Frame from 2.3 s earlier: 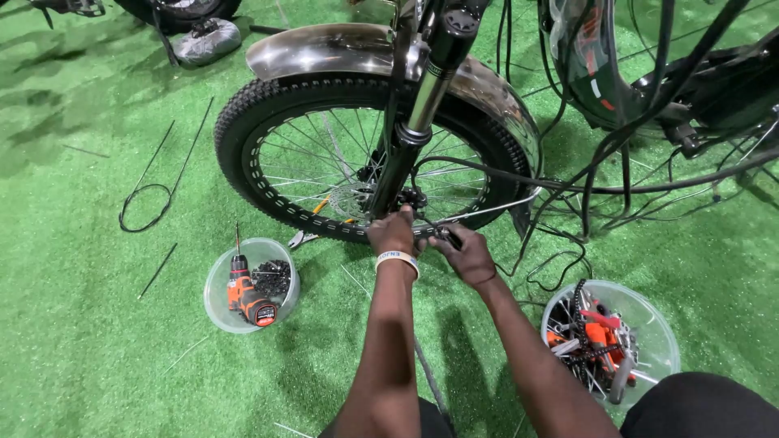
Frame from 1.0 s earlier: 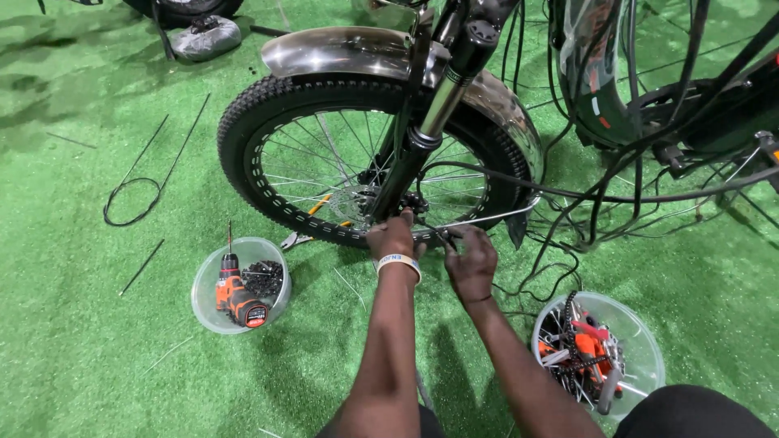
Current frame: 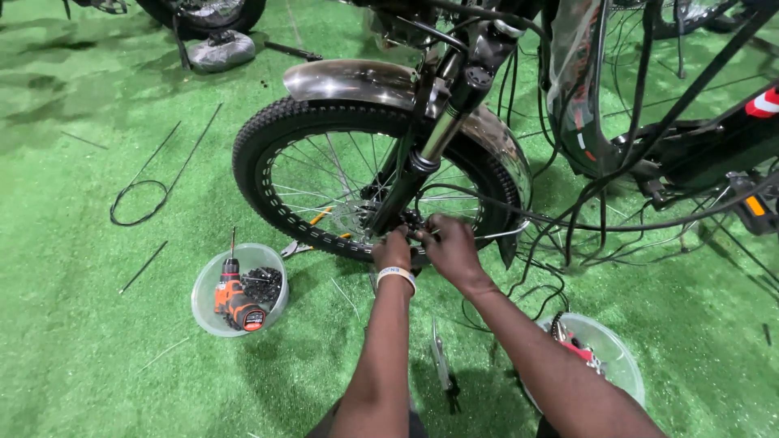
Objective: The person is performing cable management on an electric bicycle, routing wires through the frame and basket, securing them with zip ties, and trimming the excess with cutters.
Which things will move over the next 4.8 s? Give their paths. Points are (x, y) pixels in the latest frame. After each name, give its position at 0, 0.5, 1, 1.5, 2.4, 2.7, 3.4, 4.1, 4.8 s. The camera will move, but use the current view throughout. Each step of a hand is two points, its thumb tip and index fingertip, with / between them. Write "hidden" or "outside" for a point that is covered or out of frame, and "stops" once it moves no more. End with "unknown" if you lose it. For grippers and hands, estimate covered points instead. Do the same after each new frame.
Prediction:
long black brake cable housing: (487, 198) (485, 197) (486, 198) (476, 196) (489, 271) (524, 231) (494, 144) (556, 126) (539, 103)
left hand: (403, 228)/(395, 236) (403, 233)/(395, 237) (408, 228)/(398, 235) (416, 229)/(402, 235) (462, 226)/(454, 223) (511, 224)/(510, 250) (409, 212)/(409, 233) (496, 243)/(505, 219) (536, 60)/(552, 30)
right hand: (422, 237)/(424, 234) (440, 227)/(432, 216) (453, 217)/(452, 203) (439, 185)/(431, 187) (439, 317)/(440, 333) (422, 315)/(418, 306) (552, 142)/(561, 65) (592, 38)/(602, 3) (526, 97)/(505, 97)

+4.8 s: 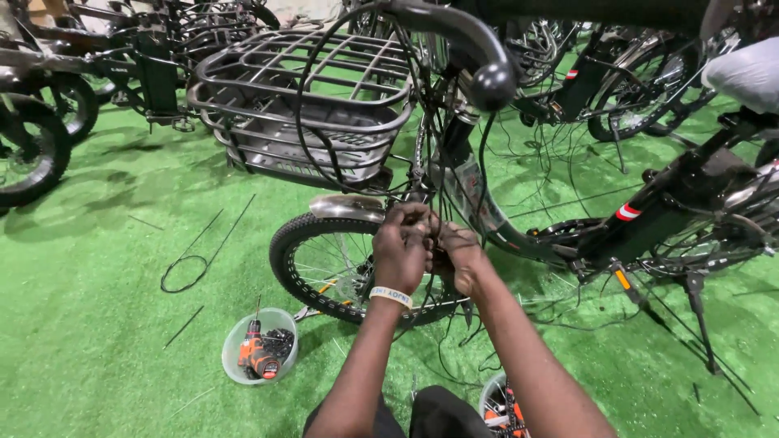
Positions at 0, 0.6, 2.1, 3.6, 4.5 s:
long black brake cable housing: (436, 237) (450, 227) (499, 225) (422, 150) (435, 136)
left hand: (420, 224)/(427, 210) (434, 216)/(437, 212) (425, 317)/(422, 324) (435, 164)/(426, 139) (428, 143)/(444, 130)
right hand: (436, 229)/(427, 227) (439, 272)/(436, 261) (612, 150)/(582, 168) (456, 201)/(450, 187) (454, 198)/(447, 186)

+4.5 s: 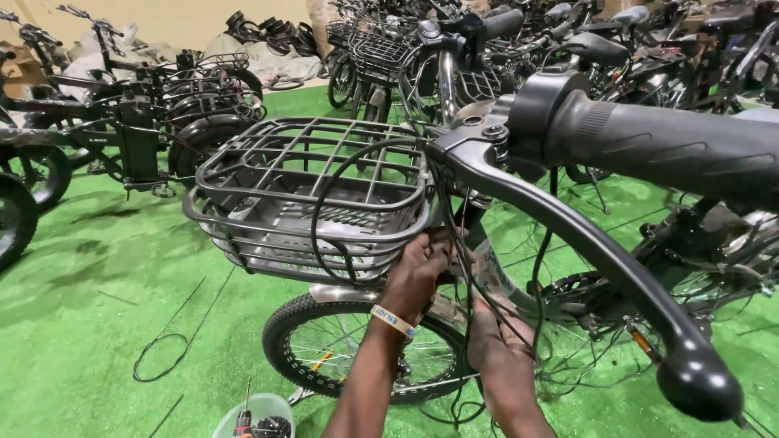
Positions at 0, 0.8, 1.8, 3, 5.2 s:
long black brake cable housing: (453, 243) (441, 193) (436, 159) (422, 192) hidden
left hand: (448, 254)/(462, 237) (289, 40)/(314, 69) (426, 81)/(419, 99) (408, 120)/(413, 132) outside
right hand: (480, 311)/(468, 293) (481, 270)/(482, 253) (461, 228)/(451, 208) (421, 393)/(448, 394) unknown

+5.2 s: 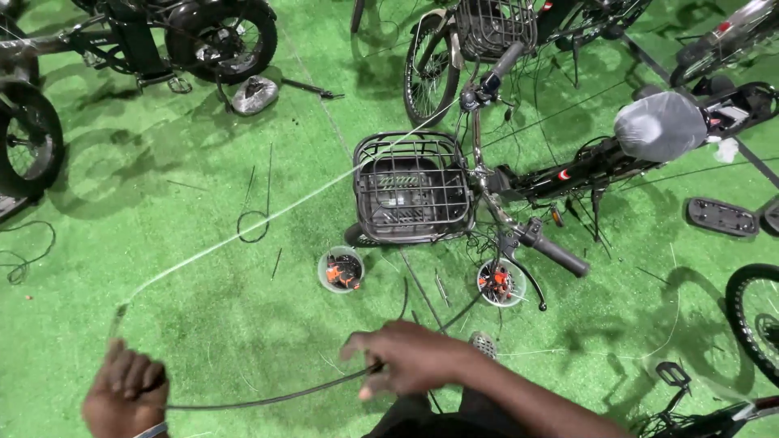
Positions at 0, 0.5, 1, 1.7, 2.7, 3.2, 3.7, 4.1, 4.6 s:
long black brake cable housing: (286, 397) (402, 384) (326, 423) (395, 327) (478, 279) (441, 174) (462, 164) (465, 171) (455, 171)
thin silver inner brake wire: (292, 208) (374, 185) (374, 185) hidden hidden hidden hidden hidden hidden
left hand: (121, 351)/(121, 335) (276, 341)/(289, 335) (177, 376)/(197, 366) (393, 301)/(399, 286) (473, 231)/(486, 240) (436, 125)/(444, 122) (462, 123)/(465, 117) (466, 128)/(468, 119) (461, 127)/(465, 126)
right hand: (368, 396)/(348, 354) (407, 355)/(348, 295) (495, 277)/(449, 243) (413, 292)/(407, 308) (497, 173)/(479, 162) (445, 192)/(441, 187) (456, 182)/(451, 181) (462, 191)/(455, 193) (446, 193)/(445, 197)

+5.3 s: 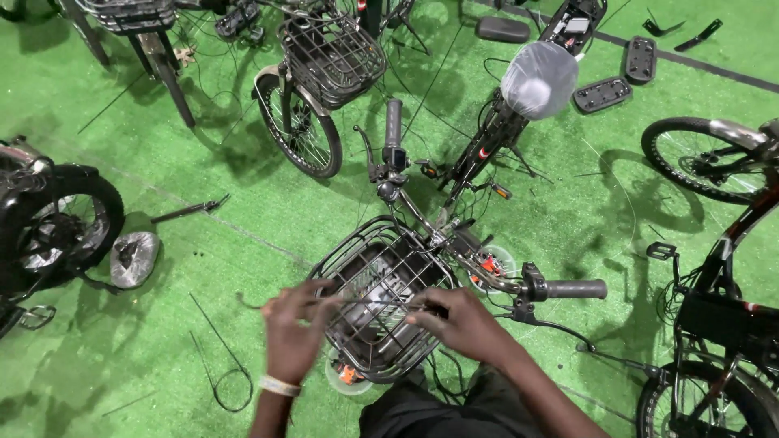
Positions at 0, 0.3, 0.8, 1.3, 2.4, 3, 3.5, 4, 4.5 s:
long black brake cable housing: (371, 302) (308, 230) (391, 219) (385, 235) (297, 221) (276, 242) (294, 277) (329, 268) (343, 238)
left hand: (339, 302)/(330, 283) (157, 314)/(147, 313) (312, 274)/(320, 259) (309, 303)/(312, 283) (359, 186)/(359, 186) (322, 185)/(326, 185) (359, 238)/(365, 239) (408, 250)/(423, 236) (403, 232)/(416, 230)
right hand: (410, 318)/(411, 310) (475, 281)/(471, 289) (453, 242)/(454, 242) (455, 243)/(456, 240) (431, 230)/(428, 211) (433, 227)/(437, 227) (453, 295)/(452, 292) (473, 275)/(472, 277) (461, 257)/(458, 257)

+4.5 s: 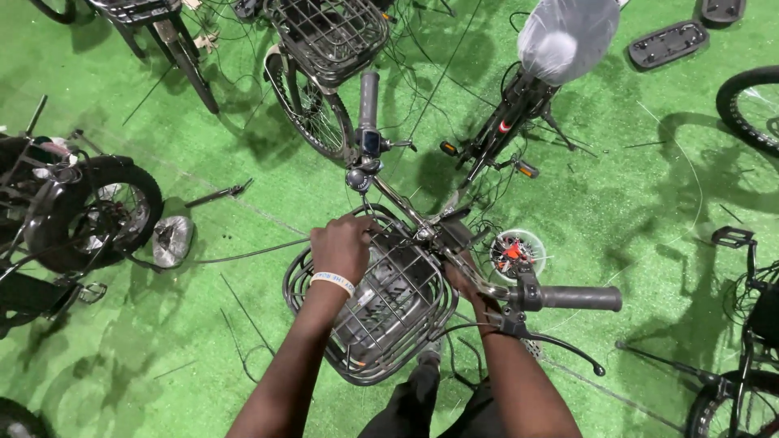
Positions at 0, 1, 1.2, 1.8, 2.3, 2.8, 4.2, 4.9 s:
long black brake cable housing: (304, 241) (299, 264) (302, 268) (292, 281) (292, 287) (298, 315) (366, 197) (379, 204)
left hand: (361, 237)/(376, 234) (365, 222)/(359, 214) (366, 224)/(360, 218) (350, 229)/(356, 226) (361, 238)/(364, 239) (361, 264)/(376, 244) (310, 223)/(296, 194) (367, 193)/(370, 191)
right hand: (446, 257)/(443, 257) (458, 274)/(470, 260) (457, 261)/(480, 246) (473, 300)/(467, 295) (504, 280)/(508, 273) (453, 318)/(457, 313) (382, 223)/(373, 209) (367, 220)/(372, 220)

